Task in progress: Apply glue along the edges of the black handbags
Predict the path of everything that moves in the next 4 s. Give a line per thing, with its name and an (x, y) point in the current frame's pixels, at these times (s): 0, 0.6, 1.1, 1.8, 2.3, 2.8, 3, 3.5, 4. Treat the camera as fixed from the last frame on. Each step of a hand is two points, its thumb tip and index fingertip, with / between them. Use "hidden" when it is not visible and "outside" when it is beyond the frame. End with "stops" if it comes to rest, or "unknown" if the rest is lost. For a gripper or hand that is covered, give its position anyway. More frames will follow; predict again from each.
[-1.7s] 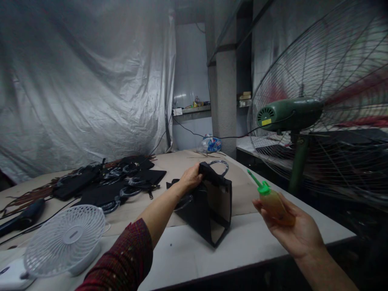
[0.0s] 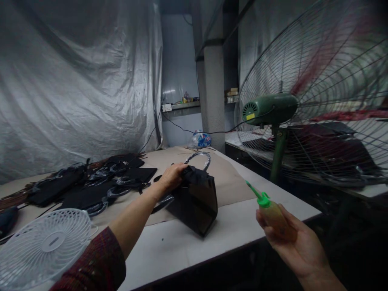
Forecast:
black handbag with plastic-wrapped handles: (193, 200) (184, 235) (192, 236) (193, 243) stops
glue bottle with green nozzle: (274, 216) (287, 232) (270, 233) (255, 226) (254, 226) (251, 225) (251, 227) (252, 238) (255, 238)
left hand: (183, 176)/(189, 173) (197, 194)/(200, 192) (204, 206)/(205, 203) stops
right hand: (273, 207)/(271, 203) (290, 225)/(287, 218) (266, 226)/(270, 223) (251, 222)/(253, 219) (249, 222)/(252, 220) (246, 221)/(248, 221) (246, 222)/(247, 221) (249, 232)/(248, 229) (252, 237)/(251, 232)

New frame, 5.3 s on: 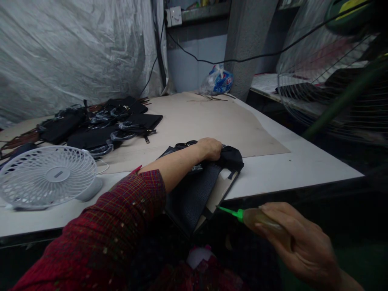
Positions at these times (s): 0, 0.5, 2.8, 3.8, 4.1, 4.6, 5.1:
black handbag with plastic-wrapped handles: (199, 186) (199, 184) hidden (197, 188) (195, 187) (195, 163) (190, 164)
glue bottle with green nozzle: (263, 224) (258, 231) (266, 226) (262, 226) (271, 209) (320, 214) (284, 198)
right hand: (262, 220)/(261, 210) (258, 229)/(256, 218) (258, 220)/(258, 213) (263, 223)/(262, 211) (268, 206)/(269, 200) (316, 203)/(317, 195) (280, 190)/(283, 185)

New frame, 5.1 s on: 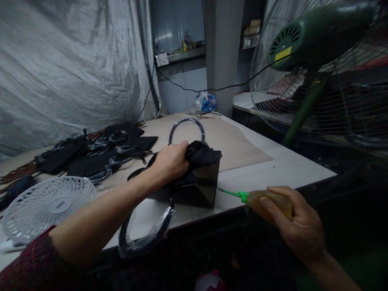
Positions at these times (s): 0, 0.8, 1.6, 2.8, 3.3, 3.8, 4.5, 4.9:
black handbag with plastic-wrapped handles: (185, 181) (185, 184) (185, 185) (185, 192) (185, 199) (182, 205) (181, 212) (181, 213)
glue bottle with green nozzle: (268, 204) (242, 192) (241, 188) (244, 199) (244, 204) (247, 204) (247, 211) (244, 212)
left hand: (184, 160)/(185, 153) (179, 170)/(183, 162) (180, 172)/(183, 164) (176, 180)/(181, 170) (174, 187)/(179, 176) (171, 195)/(177, 184) (167, 209)/(177, 190) (166, 211)/(177, 192)
right hand: (263, 197)/(266, 191) (238, 187)/(238, 187) (240, 185)/(241, 183) (239, 194)/(239, 192) (240, 198)/(240, 195) (243, 198)/(242, 196) (244, 206)/(245, 204) (242, 210)/(243, 209)

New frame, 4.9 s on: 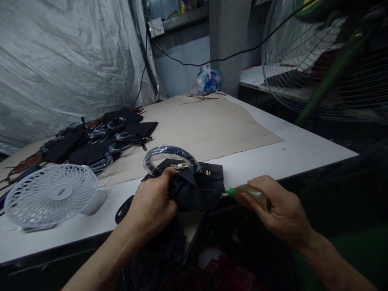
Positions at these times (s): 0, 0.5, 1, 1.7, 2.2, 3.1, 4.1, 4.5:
black handbag with plastic-wrapped handles: (182, 198) (182, 199) (181, 200) (183, 201) (185, 201) (189, 199) stops
glue bottle with green nozzle: (249, 196) (252, 198) (254, 197) (262, 201) (253, 210) (261, 221) (256, 218) (257, 207)
left hand: (166, 197)/(178, 178) (167, 198)/(178, 178) (166, 201)/(177, 179) (167, 200)/(179, 180) (170, 198)/(183, 179) (173, 197)/(186, 176) (176, 198)/(188, 173) (175, 196)/(188, 171)
right hand: (248, 195)/(248, 194) (250, 194)/(250, 191) (250, 194)/(251, 193) (256, 194)/(258, 190) (251, 206)/(250, 201) (254, 213)/(252, 206) (251, 222)/(248, 209) (250, 205)/(250, 197)

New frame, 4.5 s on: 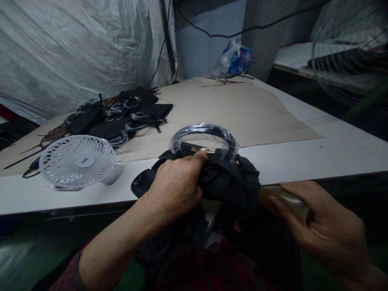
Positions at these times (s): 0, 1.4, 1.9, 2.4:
glue bottle with green nozzle: (282, 203) (279, 202) (287, 207) (296, 204)
right hand: (272, 200)/(274, 192) (277, 201)/(278, 194) (279, 200)/(279, 193) (286, 197)/(289, 191)

